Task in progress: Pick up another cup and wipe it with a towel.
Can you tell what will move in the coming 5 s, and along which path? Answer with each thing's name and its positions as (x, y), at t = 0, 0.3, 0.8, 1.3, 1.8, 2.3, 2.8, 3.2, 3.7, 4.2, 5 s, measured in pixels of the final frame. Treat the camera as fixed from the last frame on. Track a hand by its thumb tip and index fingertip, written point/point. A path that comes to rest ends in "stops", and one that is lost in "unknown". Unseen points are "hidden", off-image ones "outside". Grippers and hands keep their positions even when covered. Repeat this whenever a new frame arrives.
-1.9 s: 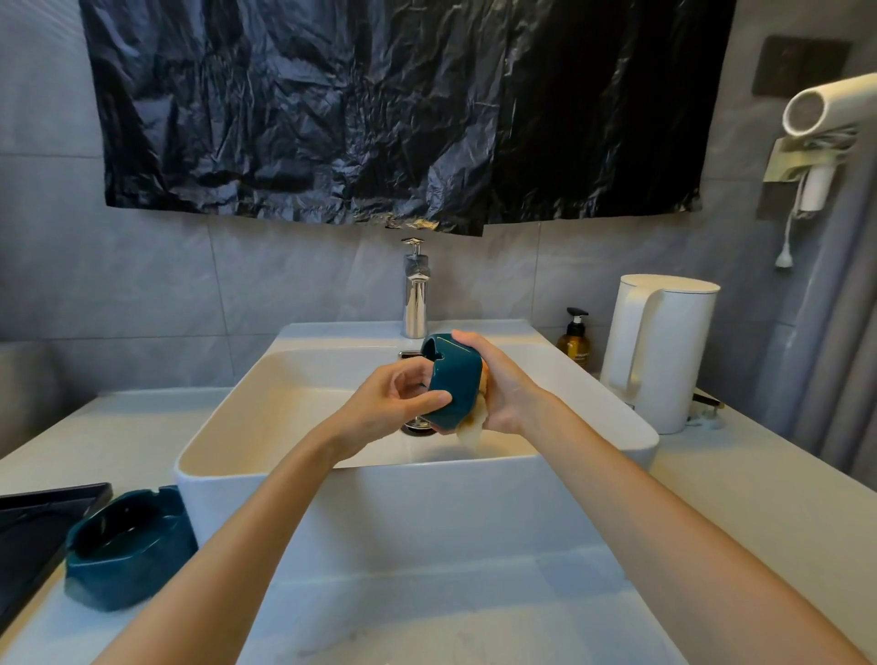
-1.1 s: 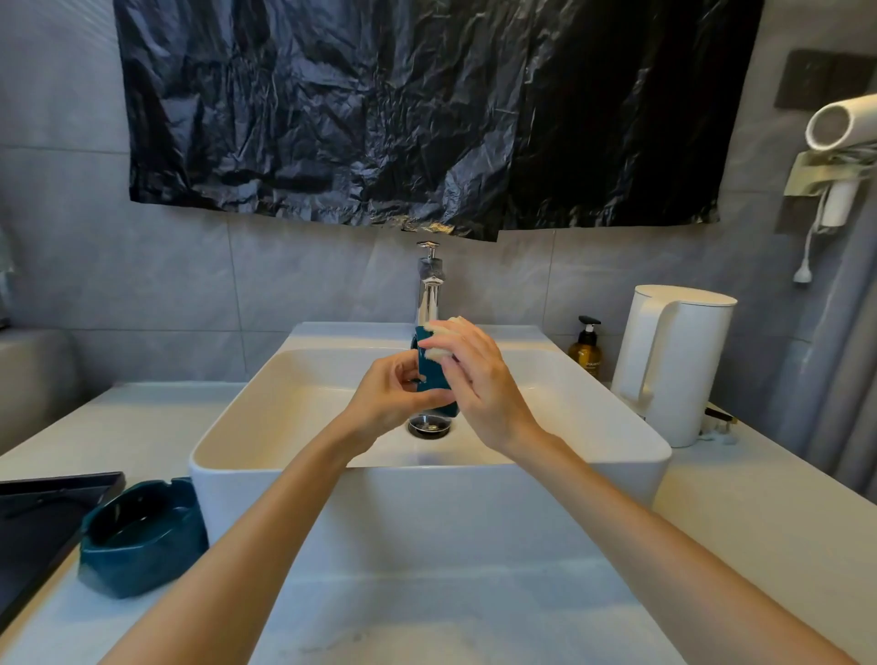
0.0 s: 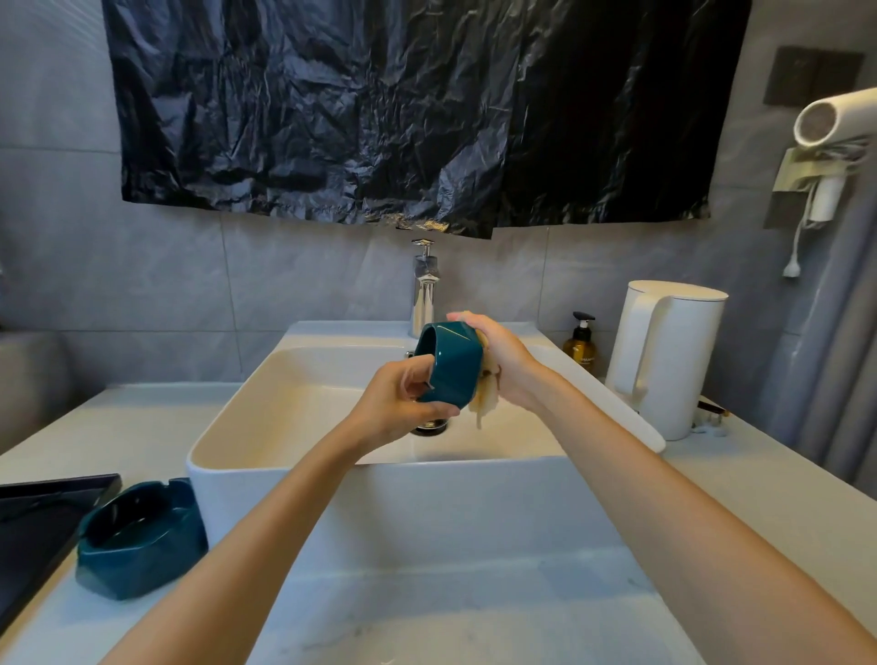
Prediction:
teal faceted ceramic cup: (449, 365) (454, 375) (452, 374) (436, 377) (423, 370) (432, 362) (442, 350) (451, 361) (448, 361) (438, 371) (446, 393)
small cream towel: (485, 389) (475, 423) (483, 392) (434, 343) (422, 358) (436, 323) (480, 355) (475, 417) (477, 349) (429, 335) (425, 355)
left hand: (457, 410)/(461, 372) (453, 418)/(460, 392) (456, 379)/(451, 358) (449, 386)/(446, 368) (451, 399)/(446, 388) (453, 395)/(442, 380) (454, 390)/(446, 373) (459, 405)/(459, 386) (459, 405)/(460, 374) (458, 414)/(462, 389) (458, 410)/(453, 397)
right hand: (461, 313)/(441, 325) (458, 326)/(435, 354) (437, 342)/(452, 322) (445, 344)/(421, 323) (437, 353)/(401, 337) (442, 316)/(415, 316) (454, 289)/(432, 306) (449, 321)/(433, 345) (429, 349)/(449, 310) (446, 350)/(423, 335) (424, 348)/(411, 360)

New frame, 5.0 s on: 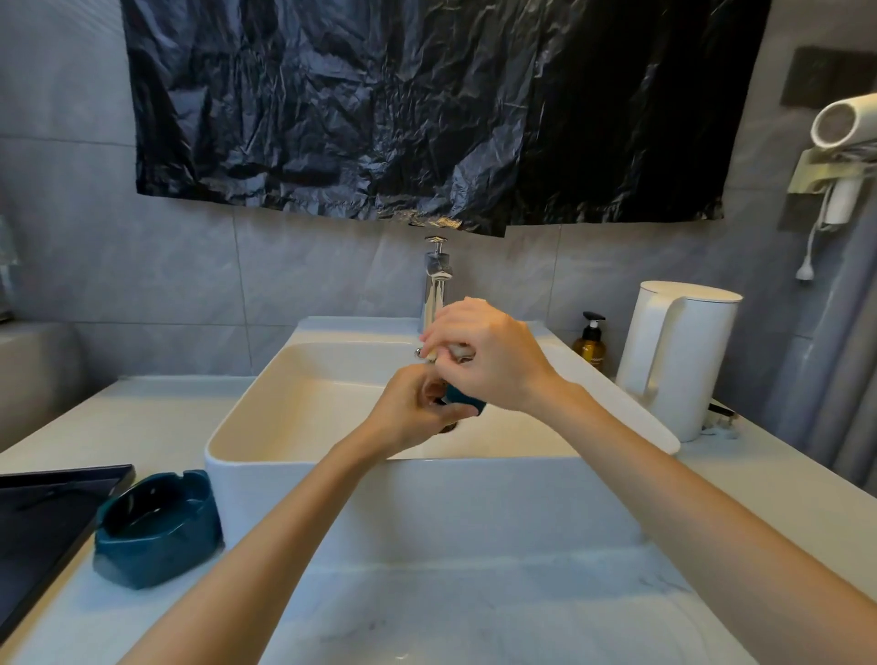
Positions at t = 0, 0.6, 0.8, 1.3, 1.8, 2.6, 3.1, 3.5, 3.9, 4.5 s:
teal faceted ceramic cup: (460, 391) (472, 354) (444, 338) (441, 361) (426, 365) (424, 353) (430, 353) (406, 339) (413, 342) (407, 338)
small cream towel: (441, 352) (489, 319) (481, 340) (475, 333) (445, 330) (451, 320) (469, 335) (468, 406) (467, 408) (425, 383)
left hand: (472, 407)/(467, 395) (473, 404)/(481, 379) (463, 373)/(461, 340) (442, 339)/(456, 337) (416, 331)/(435, 327) (401, 323)/(420, 318) (405, 327)/(423, 321) (388, 315)/(408, 311) (419, 330)/(420, 317) (416, 332)/(418, 320)
right hand: (440, 345)/(427, 357) (458, 295)/(456, 315) (469, 303)/(453, 322) (459, 301)/(453, 293) (454, 324)/(428, 310) (454, 315)/(430, 299) (468, 325)/(450, 306) (453, 366)/(433, 362) (452, 376)/(434, 383) (445, 355)/(435, 319)

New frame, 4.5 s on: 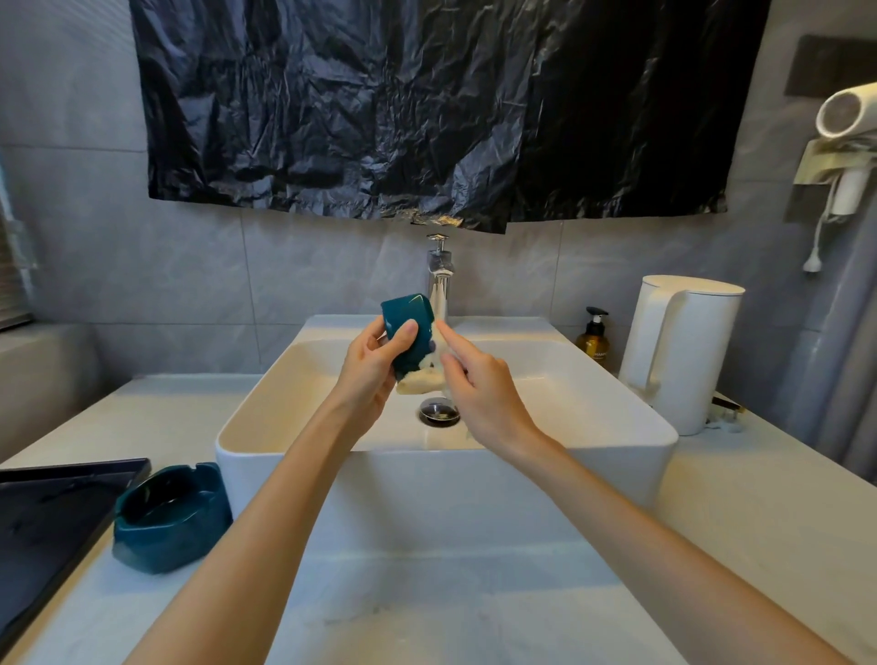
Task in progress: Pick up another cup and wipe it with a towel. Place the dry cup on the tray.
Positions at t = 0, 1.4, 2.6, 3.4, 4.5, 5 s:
teal faceted ceramic cup: (408, 333) (423, 348) (541, 369) (469, 568) (210, 643) (201, 623)
small cream towel: (425, 376) (447, 321) (732, 504) (749, 564) stops
left hand: (417, 327)/(419, 316) (414, 319)/(436, 319) (548, 346)/(557, 337) (492, 620)/(492, 563) outside outside/(187, 599)
right hand: (445, 349)/(435, 314) (450, 299)/(442, 287) (763, 473)/(736, 471) (551, 573)/(493, 489) outside/(273, 634) (257, 642)/(239, 616)

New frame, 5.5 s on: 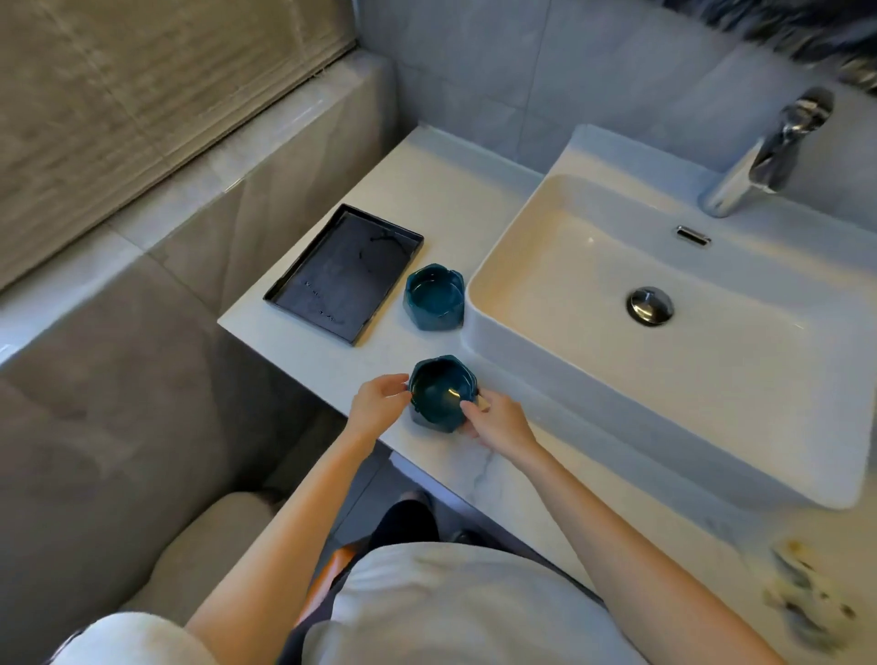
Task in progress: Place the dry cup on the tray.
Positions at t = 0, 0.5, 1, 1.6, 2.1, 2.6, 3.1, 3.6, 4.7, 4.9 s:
teal faceted ceramic cup: (443, 392) (442, 393) (459, 411) stops
teal faceted ceramic cup: (436, 296) (436, 296) (436, 296) (436, 296) (436, 296) (436, 296) (436, 296) (436, 296) (435, 186) (440, 164)
black rectangular tray: (345, 271) (345, 271) (342, 273) (349, 279) (391, 206) (452, 181) (459, 172) stops
left hand: (408, 395)/(406, 378) (363, 353)/(361, 339) (284, 306)/(286, 323) (307, 311)/(309, 327) (330, 204)/(324, 209) (409, 145)/(401, 155) (418, 140)/(413, 146) (420, 239)/(429, 240) (417, 187)/(417, 168) (428, 160)/(429, 145)
right hand: (462, 403)/(460, 399) (446, 370)/(447, 353) (373, 237)/(375, 225) (398, 223)/(395, 221) (465, 202)/(460, 203) (505, 216)/(508, 216) (504, 197)/(506, 200) (458, 254)/(464, 240) (470, 184)/(458, 191) (469, 163)/(460, 170)

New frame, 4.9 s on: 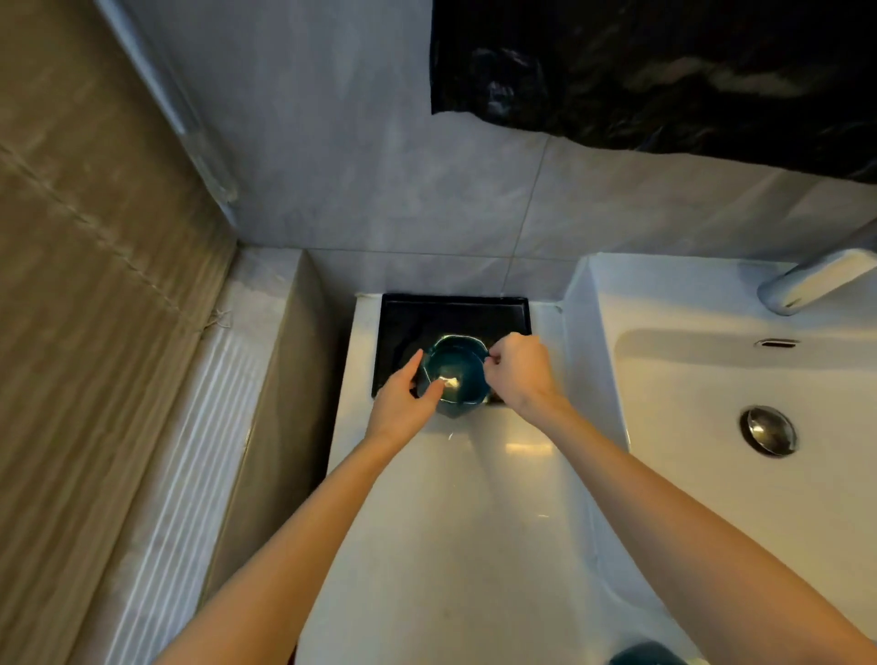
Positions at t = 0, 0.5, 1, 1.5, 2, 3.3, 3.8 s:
teal faceted ceramic cup: (647, 655) (647, 655) (647, 655) (647, 655) (647, 655) (523, 597) (487, 380)
teal faceted ceramic cup: (456, 373) (429, 338) (421, 331) (413, 322) stops
left hand: (445, 380)/(421, 347) (411, 329)/(397, 305) (395, 382)/(368, 346) (394, 381)/(368, 343) (446, 495)/(437, 444) (509, 622)/(504, 570) (415, 408)/(408, 372)
right hand: (493, 356)/(490, 374) (455, 323)/(459, 329) (430, 360)/(431, 345) (434, 349)/(426, 320) (513, 492)/(498, 463) (581, 623)/(583, 615) (518, 379)/(526, 377)

